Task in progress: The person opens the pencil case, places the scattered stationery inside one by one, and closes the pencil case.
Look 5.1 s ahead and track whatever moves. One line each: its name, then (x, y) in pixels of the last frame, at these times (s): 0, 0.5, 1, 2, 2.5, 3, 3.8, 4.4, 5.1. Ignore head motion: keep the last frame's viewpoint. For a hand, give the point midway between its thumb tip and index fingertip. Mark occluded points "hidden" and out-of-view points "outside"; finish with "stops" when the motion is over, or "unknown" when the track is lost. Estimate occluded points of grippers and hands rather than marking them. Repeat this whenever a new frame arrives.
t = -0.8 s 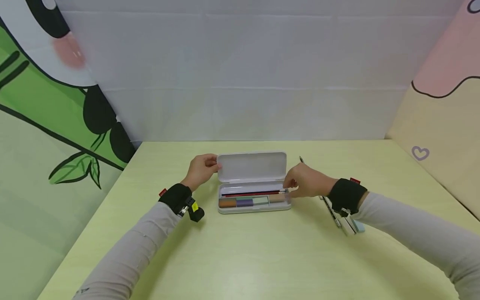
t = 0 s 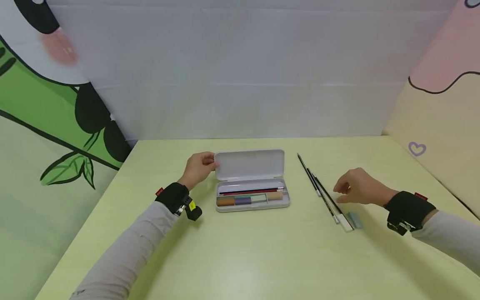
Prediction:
light blue eraser: (355, 220) (356, 218) (351, 212) (299, 190) (280, 194) (273, 198) (262, 196) (258, 197) (258, 197)
right hand: (329, 198) (346, 218) (341, 212) (290, 191) (270, 196) (267, 200) (253, 196) (249, 197) (249, 197)

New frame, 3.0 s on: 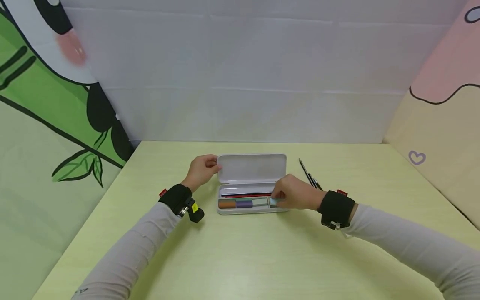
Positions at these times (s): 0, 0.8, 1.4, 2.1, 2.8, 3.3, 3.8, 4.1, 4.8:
light blue eraser: (275, 201) (263, 199) stops
white eraser: (345, 229) (345, 229) (345, 229) (345, 229) (345, 229) (345, 229) (344, 226) (343, 224) (337, 215)
right hand: (268, 202) (255, 198) (251, 199) (251, 199) (276, 199) (315, 207) (332, 225) (332, 224) (328, 213)

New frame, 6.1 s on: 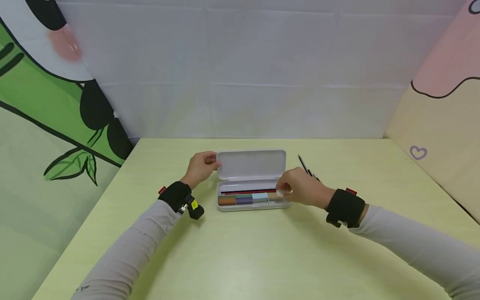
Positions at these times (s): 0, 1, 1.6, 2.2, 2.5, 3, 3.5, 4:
white eraser: (283, 192) (270, 213) (275, 204) stops
black pencil: (328, 210) (328, 210) (328, 210) (328, 210) (328, 210) (334, 196) (338, 192) (323, 195)
right hand: (275, 193) (260, 213) (270, 207) (302, 180) (308, 174) (318, 187) (320, 187) (305, 186)

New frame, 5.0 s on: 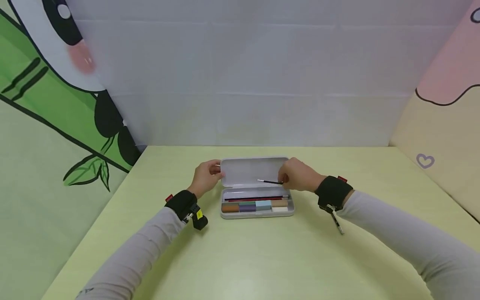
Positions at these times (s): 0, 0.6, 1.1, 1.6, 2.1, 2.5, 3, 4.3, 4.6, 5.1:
black pencil: (285, 183) (262, 187) (255, 192) stops
right hand: (275, 183) (251, 185) (242, 192) (243, 193) (242, 193) (254, 186) (280, 178) (314, 193) (312, 197) (311, 197)

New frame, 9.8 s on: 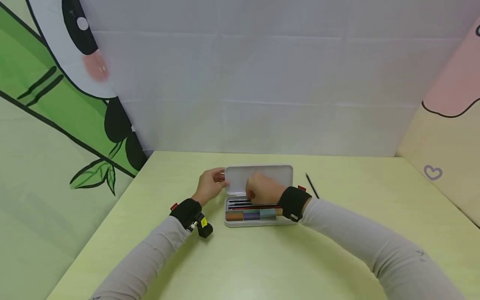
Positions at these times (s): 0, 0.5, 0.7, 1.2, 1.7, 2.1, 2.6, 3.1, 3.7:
sharpened black pencil: (315, 193) (315, 193) (315, 193) (315, 193) (315, 193) (318, 195) (319, 190) (322, 176) (302, 165)
right hand: (244, 198) (249, 194) (253, 193) (275, 186) (300, 189) (309, 194) (312, 189) (309, 174) (291, 163)

